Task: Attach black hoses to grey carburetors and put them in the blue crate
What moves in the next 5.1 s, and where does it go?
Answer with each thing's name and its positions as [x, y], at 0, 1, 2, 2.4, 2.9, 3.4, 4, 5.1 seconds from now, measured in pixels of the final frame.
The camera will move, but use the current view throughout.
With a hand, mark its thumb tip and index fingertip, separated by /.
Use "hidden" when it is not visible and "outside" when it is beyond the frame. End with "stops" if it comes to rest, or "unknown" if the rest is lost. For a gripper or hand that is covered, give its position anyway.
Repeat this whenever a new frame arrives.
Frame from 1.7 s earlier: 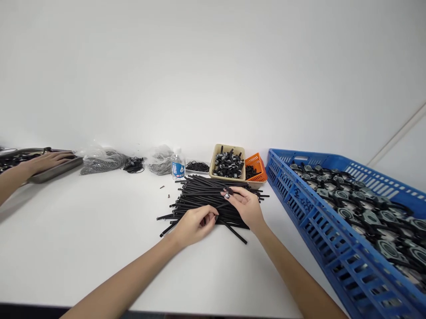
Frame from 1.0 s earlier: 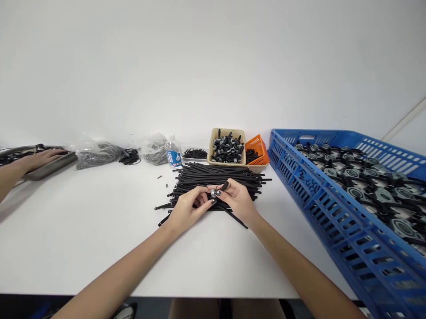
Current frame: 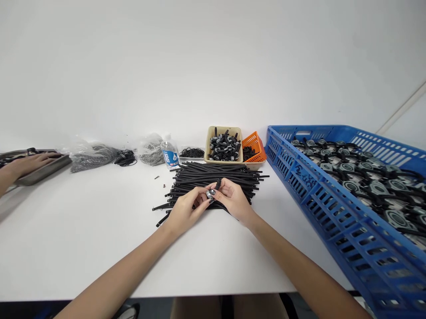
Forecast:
right hand: [210, 191]/[218, 192] [209, 193]/[217, 192] [210, 193]/[217, 192] [210, 193]/[216, 192] [209, 193]/[210, 190] [209, 193]/[207, 191] stops

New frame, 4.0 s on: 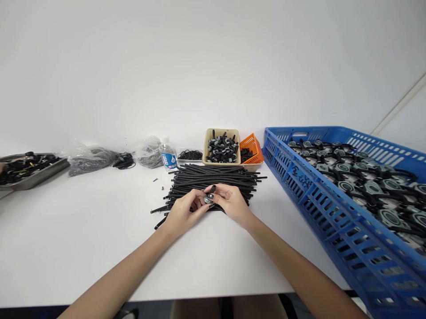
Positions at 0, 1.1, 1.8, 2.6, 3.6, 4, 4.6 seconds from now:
left hand: [208, 204]/[206, 200] [208, 205]/[205, 201] [208, 205]/[206, 200] [206, 204]/[207, 199] [209, 205]/[202, 206] [208, 204]/[200, 206] [210, 206]/[202, 209]

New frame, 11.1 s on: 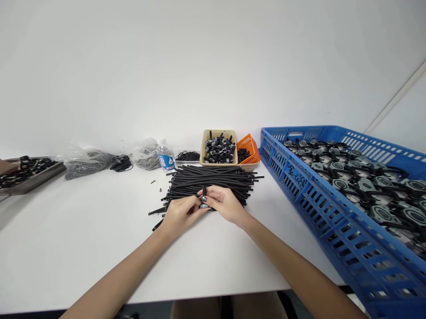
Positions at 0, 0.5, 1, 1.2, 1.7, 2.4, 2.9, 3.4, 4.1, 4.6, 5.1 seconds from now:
left hand: [207, 209]/[197, 212] [206, 208]/[196, 212] [205, 207]/[198, 212] [206, 207]/[198, 212] [206, 208]/[197, 212] [206, 208]/[196, 212] [206, 208]/[196, 211] [206, 209]/[197, 211] [206, 207]/[197, 210] [206, 208]/[201, 206] [206, 208]/[203, 203]

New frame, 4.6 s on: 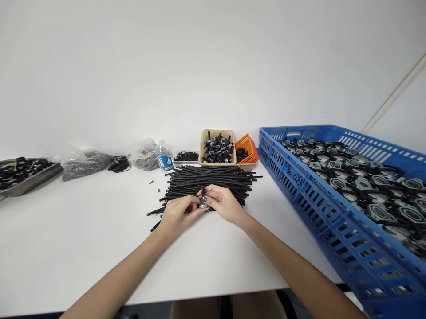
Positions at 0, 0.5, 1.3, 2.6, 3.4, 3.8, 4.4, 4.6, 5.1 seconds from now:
small round grey part with black stem: [203, 200] [204, 201] [204, 201] [202, 200] [202, 200] [202, 200] [201, 194] [200, 192] [196, 191]
left hand: [204, 208]/[199, 206] [204, 208]/[201, 203] [204, 208]/[200, 207] [203, 207]/[200, 205] [203, 207]/[199, 204] [203, 207]/[199, 204] [200, 202]/[197, 197] [199, 199]/[194, 193] [195, 195]/[192, 190]
right hand: [200, 199]/[198, 197] [201, 198]/[201, 197] [200, 199]/[199, 199] [199, 199]/[200, 197] [200, 200]/[199, 197] [200, 199]/[200, 197] [205, 193]/[202, 187] [207, 192]/[204, 184] [204, 194]/[204, 187]

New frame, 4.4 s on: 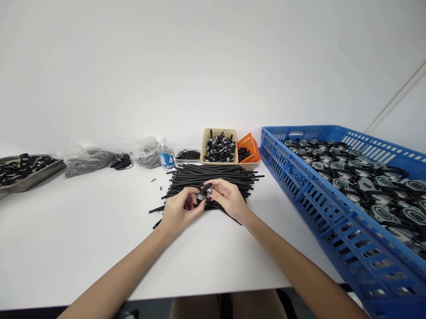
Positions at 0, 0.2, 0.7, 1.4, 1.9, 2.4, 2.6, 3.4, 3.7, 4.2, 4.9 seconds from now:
left hand: [202, 201]/[200, 195] [201, 197]/[197, 192] [197, 194]/[194, 188] [195, 193]/[194, 186] [198, 196]/[196, 192] [198, 196]/[198, 190] [200, 197]/[201, 192] [201, 198]/[204, 193] [199, 196]/[201, 189] [198, 196]/[199, 187] [198, 196]/[196, 190]
right hand: [207, 192]/[205, 186] [209, 190]/[206, 182] [206, 193]/[206, 186] [209, 190]/[207, 185] [201, 198]/[201, 195] [208, 194]/[204, 187] [205, 195]/[203, 189] [204, 196]/[207, 192] [203, 197]/[204, 189] [203, 197]/[200, 191] [203, 199]/[202, 195]

